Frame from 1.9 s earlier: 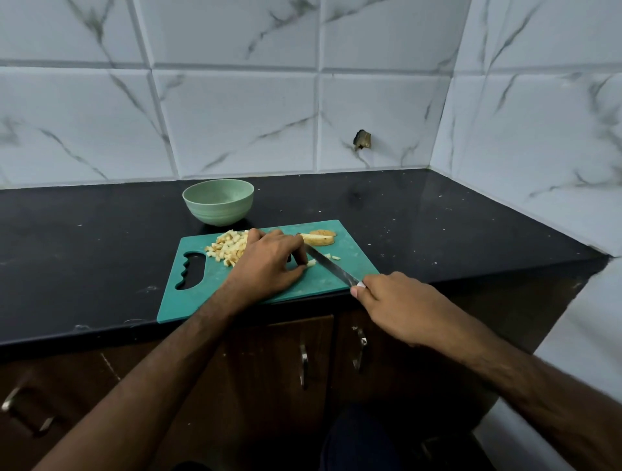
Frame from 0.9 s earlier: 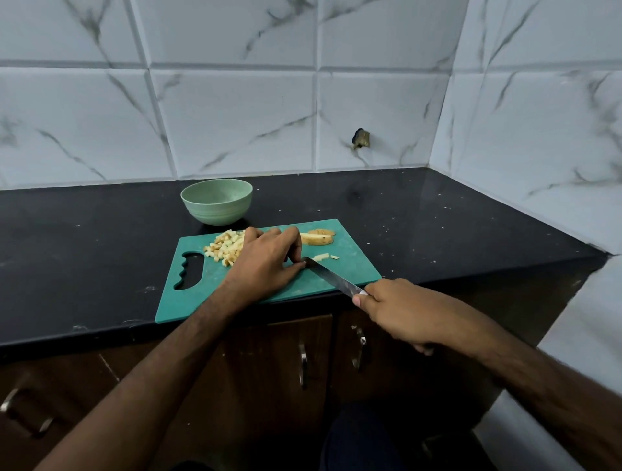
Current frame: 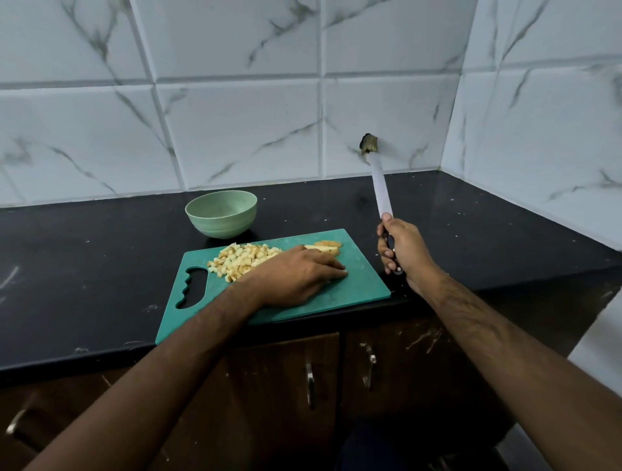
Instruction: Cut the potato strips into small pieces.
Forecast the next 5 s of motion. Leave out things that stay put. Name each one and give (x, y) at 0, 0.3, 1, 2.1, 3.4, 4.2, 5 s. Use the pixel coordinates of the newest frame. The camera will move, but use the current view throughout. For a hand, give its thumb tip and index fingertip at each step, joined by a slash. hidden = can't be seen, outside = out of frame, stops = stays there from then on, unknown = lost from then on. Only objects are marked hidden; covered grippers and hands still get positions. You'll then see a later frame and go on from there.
kitchen knife with black handle: (385, 209) (377, 215) (376, 216) (356, 276) (351, 303) (368, 268) (368, 293)
potato slice: (324, 251) (324, 251) (323, 251) (317, 279) (315, 282) stops
left hand: (329, 276)/(345, 270) (296, 265)/(295, 266) (317, 247)/(322, 239) (310, 282)/(309, 279) (312, 284)/(310, 271) (309, 280)/(309, 271) (311, 288)/(308, 287)
right hand: (385, 214)/(380, 236) (378, 219)/(375, 241) (376, 220)/(372, 242) (358, 276)/(370, 301) (348, 309)/(367, 323) (368, 271)/(387, 291) (373, 294)/(347, 274)

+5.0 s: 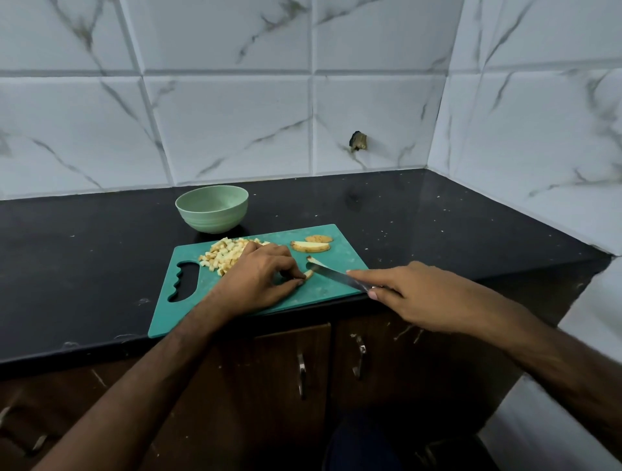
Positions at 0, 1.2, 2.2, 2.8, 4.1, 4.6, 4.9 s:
kitchen knife with black handle: (360, 285) (353, 290) (369, 295) (347, 295) (363, 222) stops
left hand: (303, 281)/(301, 280) (303, 281)/(296, 280) (298, 276)/(286, 277) (296, 278)/(291, 256) (289, 266)/(294, 266) (289, 260)/(289, 256) (312, 261)/(309, 257)
right hand: (365, 286)/(339, 267) (359, 288)/(330, 267) (370, 289)/(339, 276) (348, 291)/(319, 272) (371, 224)/(359, 202) stops

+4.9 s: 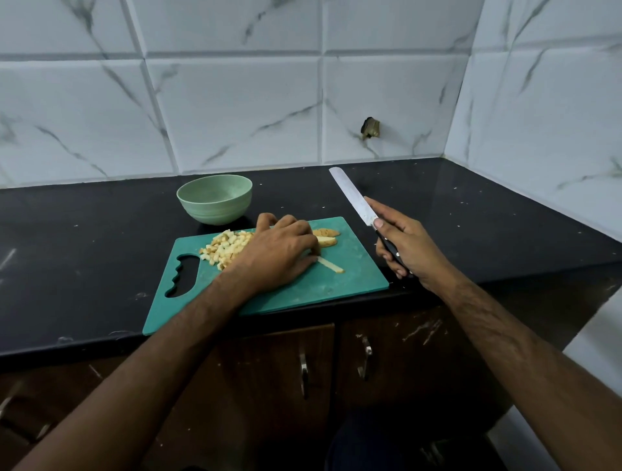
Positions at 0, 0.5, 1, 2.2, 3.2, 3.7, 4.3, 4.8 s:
kitchen knife with black handle: (370, 218) (371, 222) (370, 282) (360, 285) (346, 287) (348, 295) stops
thin potato strip: (328, 263) (320, 268) (320, 268) (320, 269) (320, 267) (308, 274) stops
left hand: (317, 256)/(314, 252) (298, 273)/(299, 273) (304, 274)/(310, 270) (305, 273)/(309, 268) (304, 275)/(305, 272) stops
right hand: (378, 221)/(366, 195) (376, 223)/(363, 199) (378, 283)/(355, 255) (367, 283)/(346, 249) (356, 289)/(333, 251) (354, 293)/(328, 262) stops

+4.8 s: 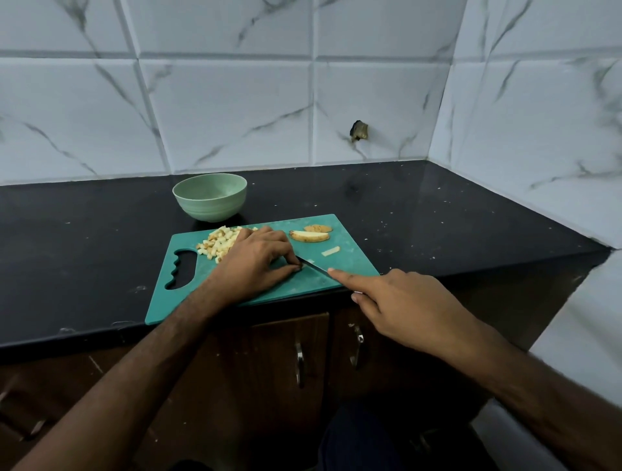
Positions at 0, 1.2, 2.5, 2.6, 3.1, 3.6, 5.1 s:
kitchen knife with black handle: (342, 284) (373, 210) (367, 213) (366, 212) (366, 212) (367, 212) (346, 272)
potato slice: (309, 237) (309, 237) (309, 237) (309, 237) (310, 237) (312, 226) (312, 268)
left hand: (300, 267)/(296, 266) (310, 258)/(326, 249) (294, 228)/(301, 226) (303, 230)/(312, 222) (302, 241)/(310, 229) (306, 232)/(309, 220) (302, 264)/(297, 264)
right hand: (350, 282)/(326, 252) (378, 214)/(370, 189) (370, 216)/(362, 193) (370, 216)/(364, 193) (370, 217)/(364, 193) (371, 216)/(364, 194) (349, 274)/(329, 245)

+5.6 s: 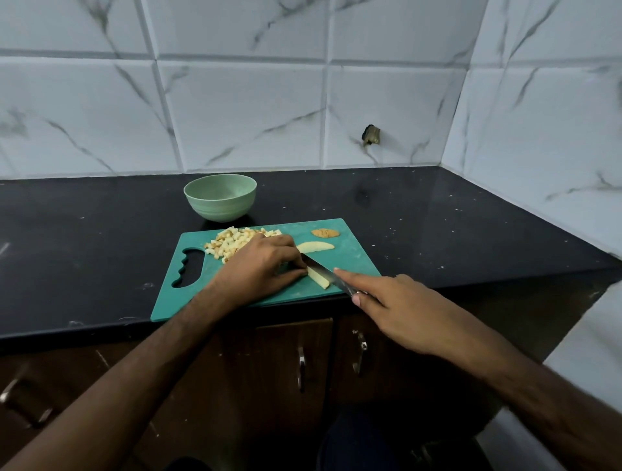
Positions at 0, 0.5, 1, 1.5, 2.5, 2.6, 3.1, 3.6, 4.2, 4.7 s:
kitchen knife with black handle: (346, 287) (342, 289) (342, 289) (349, 274) (344, 280) (345, 278) (361, 284) (367, 273) (357, 289) (351, 286)
potato slice: (317, 277) (314, 276) (316, 275) (313, 273) (316, 279) (316, 279) (317, 277) (309, 266) (305, 267) (302, 269)
pale potato strip: hidden hidden hidden hidden (322, 274) (321, 274) (324, 270) (328, 263) (331, 256) (331, 256)
left hand: (304, 272)/(303, 268) (304, 270)/(299, 256) (302, 269)/(302, 257) (302, 273)/(306, 257) (305, 274)/(309, 269) (305, 275)/(308, 268) (307, 275)/(307, 269) (304, 271)/(300, 264) (292, 274)/(296, 269) (286, 275)/(298, 267)
right hand: (347, 290)/(326, 260) (345, 293)/(324, 260) (345, 294)/(323, 262) (348, 273)/(327, 243) (345, 281)/(324, 247) (349, 275)/(326, 244) (368, 285)/(339, 260) (372, 274)/(349, 247) (360, 294)/(338, 263) (355, 290)/(335, 255)

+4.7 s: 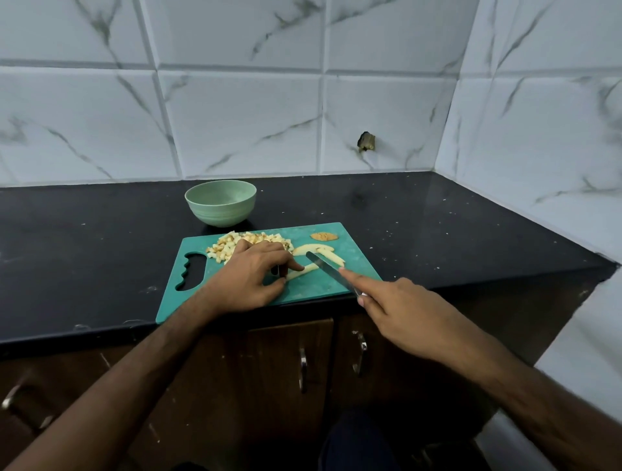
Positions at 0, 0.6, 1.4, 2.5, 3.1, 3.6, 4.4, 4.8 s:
kitchen knife with black handle: (351, 286) (347, 288) (346, 288) (341, 288) (340, 296) (354, 290) (369, 212) (365, 215)
left hand: (287, 276)/(299, 269) (290, 278)/(299, 268) (292, 278)/(300, 268) (292, 281)/(291, 277) (292, 281)/(289, 276) (290, 279)/(285, 274) (316, 266)/(318, 263) (281, 243)/(279, 242)
right hand: (355, 289)/(335, 257) (350, 292)/(331, 263) (347, 287)/(328, 259) (345, 291)/(326, 258) (342, 298)/(322, 265) (360, 290)/(334, 261) (371, 216)/(368, 195) (368, 217)/(364, 196)

